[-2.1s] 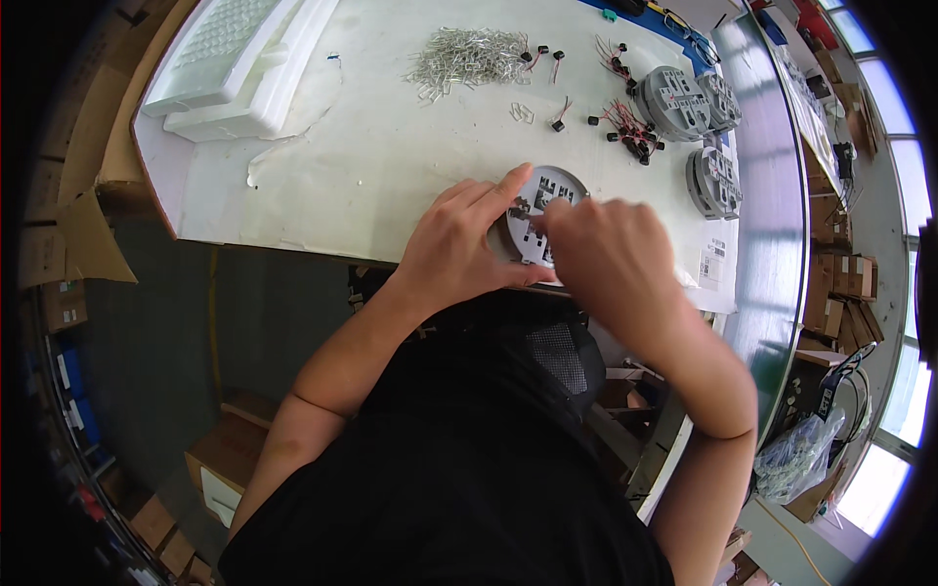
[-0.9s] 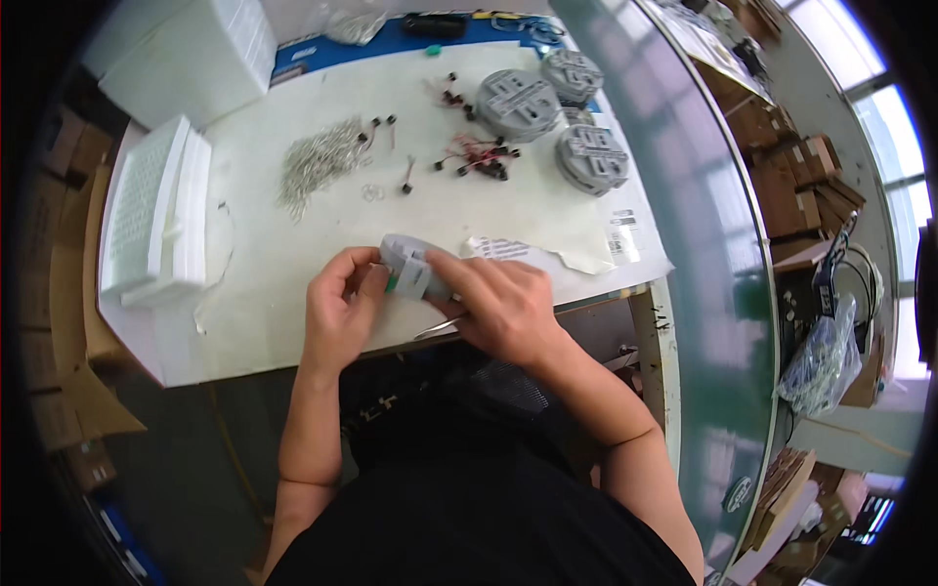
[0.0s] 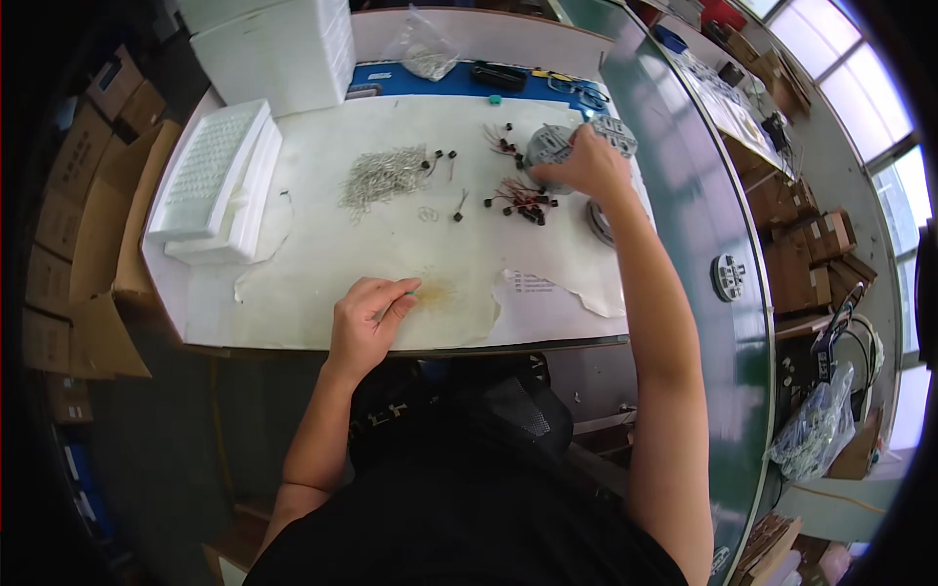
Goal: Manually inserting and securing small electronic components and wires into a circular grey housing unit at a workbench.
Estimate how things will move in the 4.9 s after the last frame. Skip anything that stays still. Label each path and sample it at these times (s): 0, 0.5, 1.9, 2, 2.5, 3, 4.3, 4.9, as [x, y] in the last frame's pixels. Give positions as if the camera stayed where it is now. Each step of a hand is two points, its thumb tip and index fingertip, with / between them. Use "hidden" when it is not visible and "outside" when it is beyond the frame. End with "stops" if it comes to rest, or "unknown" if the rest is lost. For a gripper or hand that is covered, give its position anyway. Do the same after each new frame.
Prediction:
round grey plastic housing: [554, 148] [443, 283] [434, 295] [434, 295] [434, 295] [454, 290] [456, 294] [444, 293]
thin metal hand tool: [484, 251] [489, 211] [531, 259] [538, 262] [515, 280] [497, 296] [523, 240] [502, 220]
small green plastic block: hidden hidden hidden hidden [433, 297] hidden hidden [419, 282]
black component with red wires: [457, 217] [457, 217] [471, 267] [476, 271] [475, 302] hidden [483, 299] [483, 299]
left hand: [405, 298]/[411, 282] [445, 318]/[426, 249] [443, 272]/[440, 267] [449, 282]/[444, 275] [445, 304]/[441, 303] [455, 304]/[449, 298] [470, 307]/[459, 281] [423, 292]/[416, 269]
right hand: [540, 174]/[579, 142] [467, 237]/[471, 206] [474, 279]/[474, 257] [474, 285]/[478, 263] [474, 316]/[476, 295] [503, 301]/[498, 293] [495, 232]/[491, 262] [489, 251]/[493, 245]

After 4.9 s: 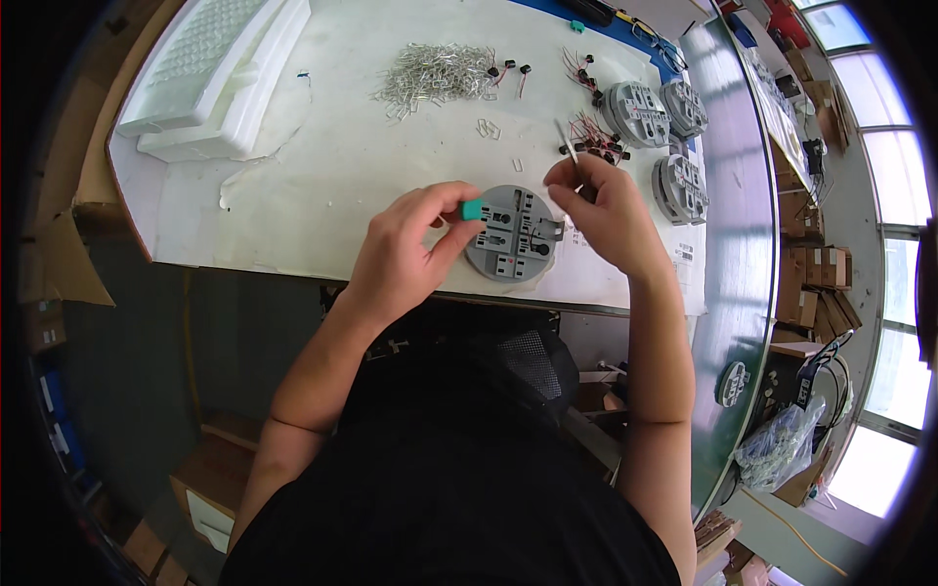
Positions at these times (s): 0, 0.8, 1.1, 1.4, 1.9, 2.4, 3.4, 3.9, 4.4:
round grey plastic housing: [511, 233] [513, 233] [515, 232] [516, 232] [515, 232] [515, 234] [517, 240] [553, 235] [507, 233]
thin metal hand tool: [575, 158] [557, 176] [560, 175] [558, 175] [554, 177] [552, 176] [570, 180] [661, 196] hidden
small green plastic block: [472, 209] [491, 212] [486, 211] [485, 210] [482, 212] [484, 204] [514, 198] hidden hidden
left hand: [472, 221]/[473, 193] [490, 226]/[496, 198] [488, 224]/[491, 196] [490, 224]/[492, 196] [487, 224]/[489, 198] [488, 218]/[492, 192] [519, 215]/[507, 198] [539, 284]/[575, 193] [494, 288]/[488, 173]
right hand: [552, 190]/[556, 182] [528, 194]/[545, 203] [528, 193]/[534, 201] [525, 194]/[528, 198] [524, 200]/[529, 204] [519, 201]/[525, 203] [552, 163]/[535, 191] [676, 182]/[626, 184] [527, 242]/[556, 260]

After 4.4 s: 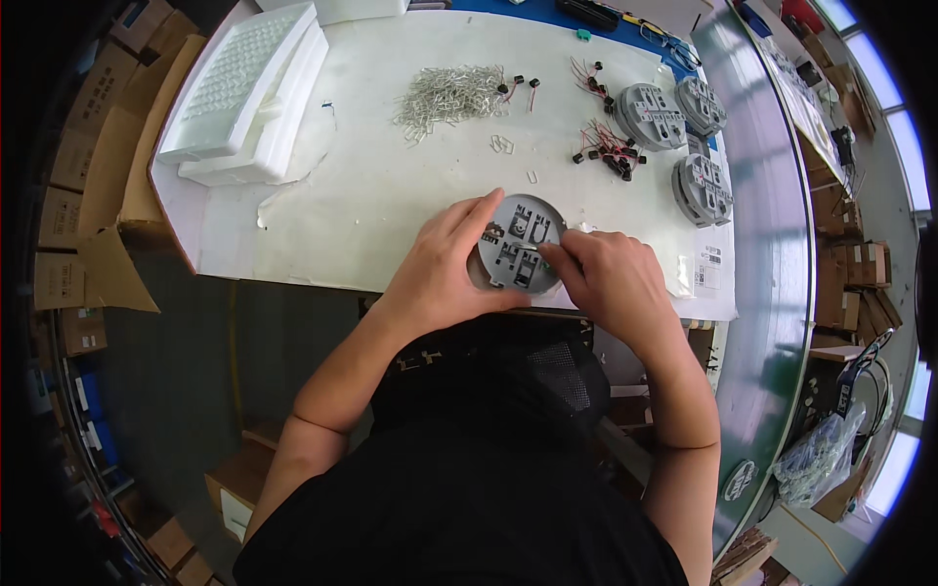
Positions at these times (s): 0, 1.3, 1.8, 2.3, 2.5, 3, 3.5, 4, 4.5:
round grey plastic housing: [522, 243] [516, 235] [515, 233] [510, 234] [512, 233] [665, 182] [795, 278] stops
round grey plastic housing: [706, 188] [706, 188] [706, 188] [706, 188] [706, 188] [706, 188] [706, 188] [562, 220] [499, 248]
thin metal hand tool: hidden [517, 249] [513, 244] [509, 243] [512, 243] hidden hidden hidden [539, 158]
small green plastic block: hidden hidden hidden hidden hidden hidden [469, 228] [464, 191] hidden
left hand: [516, 298]/[502, 187] [527, 302]/[499, 193] [533, 304]/[502, 193] [534, 304]/[498, 194] [527, 296]/[498, 191] [478, 236]/[486, 217] [478, 237]/[480, 220] [493, 259]/[471, 176] [498, 289]/[482, 187]
right hand: [545, 252]/[576, 269] [533, 251]/[562, 266] [523, 252]/[553, 264] [533, 254]/[552, 260] [533, 259]/[554, 258] [687, 233]/[713, 208] [740, 206]/[733, 240] [613, 227]/[613, 250] [535, 178]/[550, 172]

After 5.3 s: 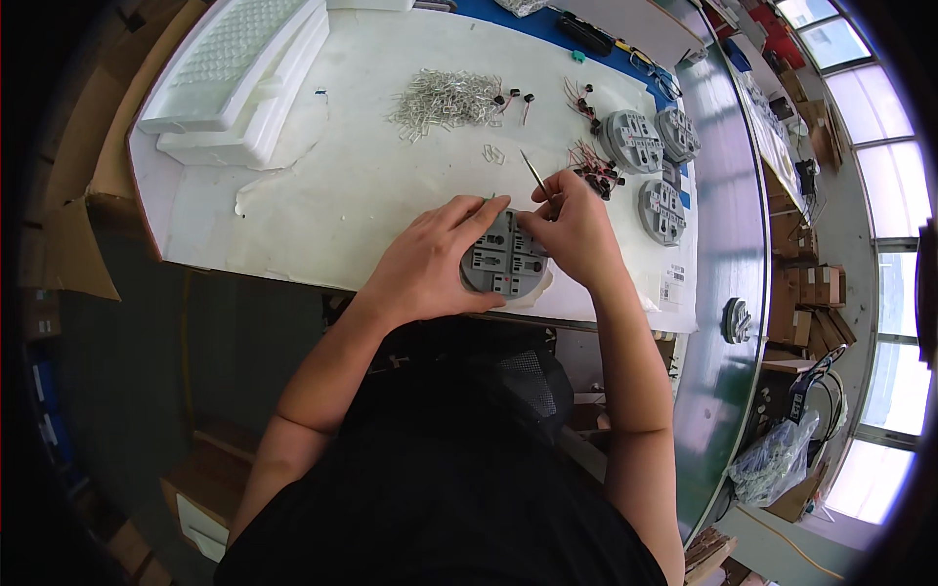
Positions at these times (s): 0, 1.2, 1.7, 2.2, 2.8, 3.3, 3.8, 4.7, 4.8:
thin metal hand tool: [544, 188] [540, 194] [553, 198] [550, 197] [563, 196] [568, 196] [621, 179] [622, 254] [617, 255]
small green plastic block: hidden [495, 208] [493, 209] [495, 208] [515, 218] hidden hidden [531, 217] [531, 217]
black component with red wires: hidden hidden hidden hidden hidden hidden [615, 172] [563, 248] [559, 253]
right hand: [517, 211]/[539, 201] [510, 219]/[521, 226] [519, 224]/[524, 224] [517, 226]/[527, 229] [534, 198]/[529, 218] [554, 197]/[547, 210] [617, 185]/[623, 177] [556, 259]/[564, 241] [555, 261]/[562, 244]

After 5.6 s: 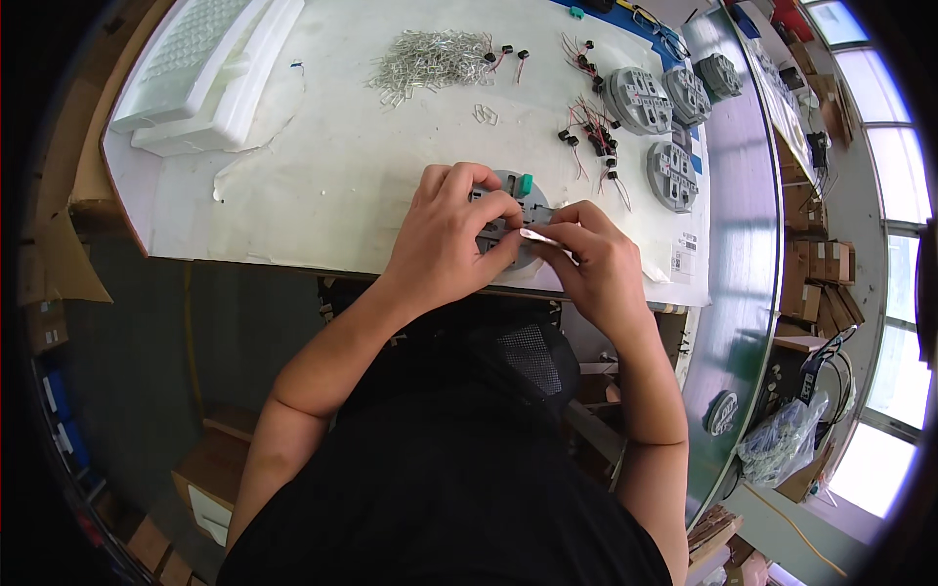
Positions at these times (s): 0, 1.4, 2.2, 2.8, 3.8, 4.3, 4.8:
thin metal hand tool: [545, 240] [652, 212] [519, 229] [514, 226] stops
left hand: [508, 239]/[506, 219] [524, 255]/[559, 158] [506, 276]/[502, 165] stops
right hand: [541, 248]/[536, 233] [706, 187]/[638, 210] [536, 231]/[568, 250] [527, 232]/[560, 248] [519, 225]/[551, 238] stops

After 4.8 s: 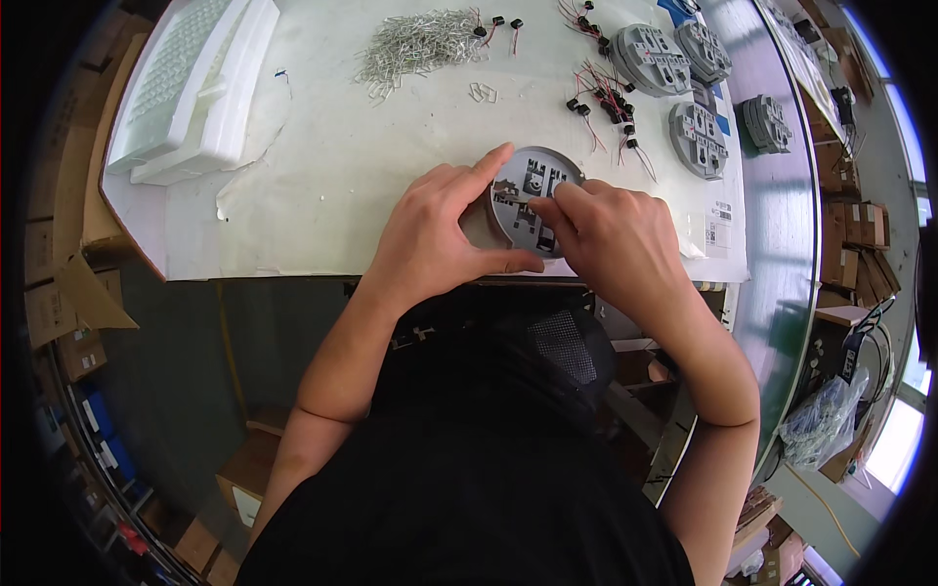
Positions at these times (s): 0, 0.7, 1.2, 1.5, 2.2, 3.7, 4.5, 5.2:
round grey plastic housing: [536, 201] [523, 202] [834, 260] [794, 350] stops
round grey plastic housing: hidden hidden hidden hidden hidden [488, 214] [507, 202] [507, 205]
stack of round grey housings: [764, 125] [764, 125] [764, 125] [764, 125] [710, 122] stops
thin metal hand tool: [525, 205] hidden hidden hidden hidden [671, 181] [557, 219] [628, 201]
black component with red wires: hidden hidden hidden hidden hidden [579, 167] [535, 216] [540, 222]
left hand: [531, 266]/[507, 145] [480, 219]/[491, 167] [494, 198]/[505, 184] [487, 201]/[488, 185] [503, 209]/[502, 197] [534, 204]/[520, 144] [495, 219]/[493, 204] [515, 215]/[507, 146]
right hand: [540, 205]/[576, 221] [519, 266]/[546, 238] [814, 263]/[818, 272] [773, 185]/[806, 187] [688, 134]/[735, 122] [577, 178]/[578, 148] [548, 227]/[554, 214] [638, 159]/[576, 200]

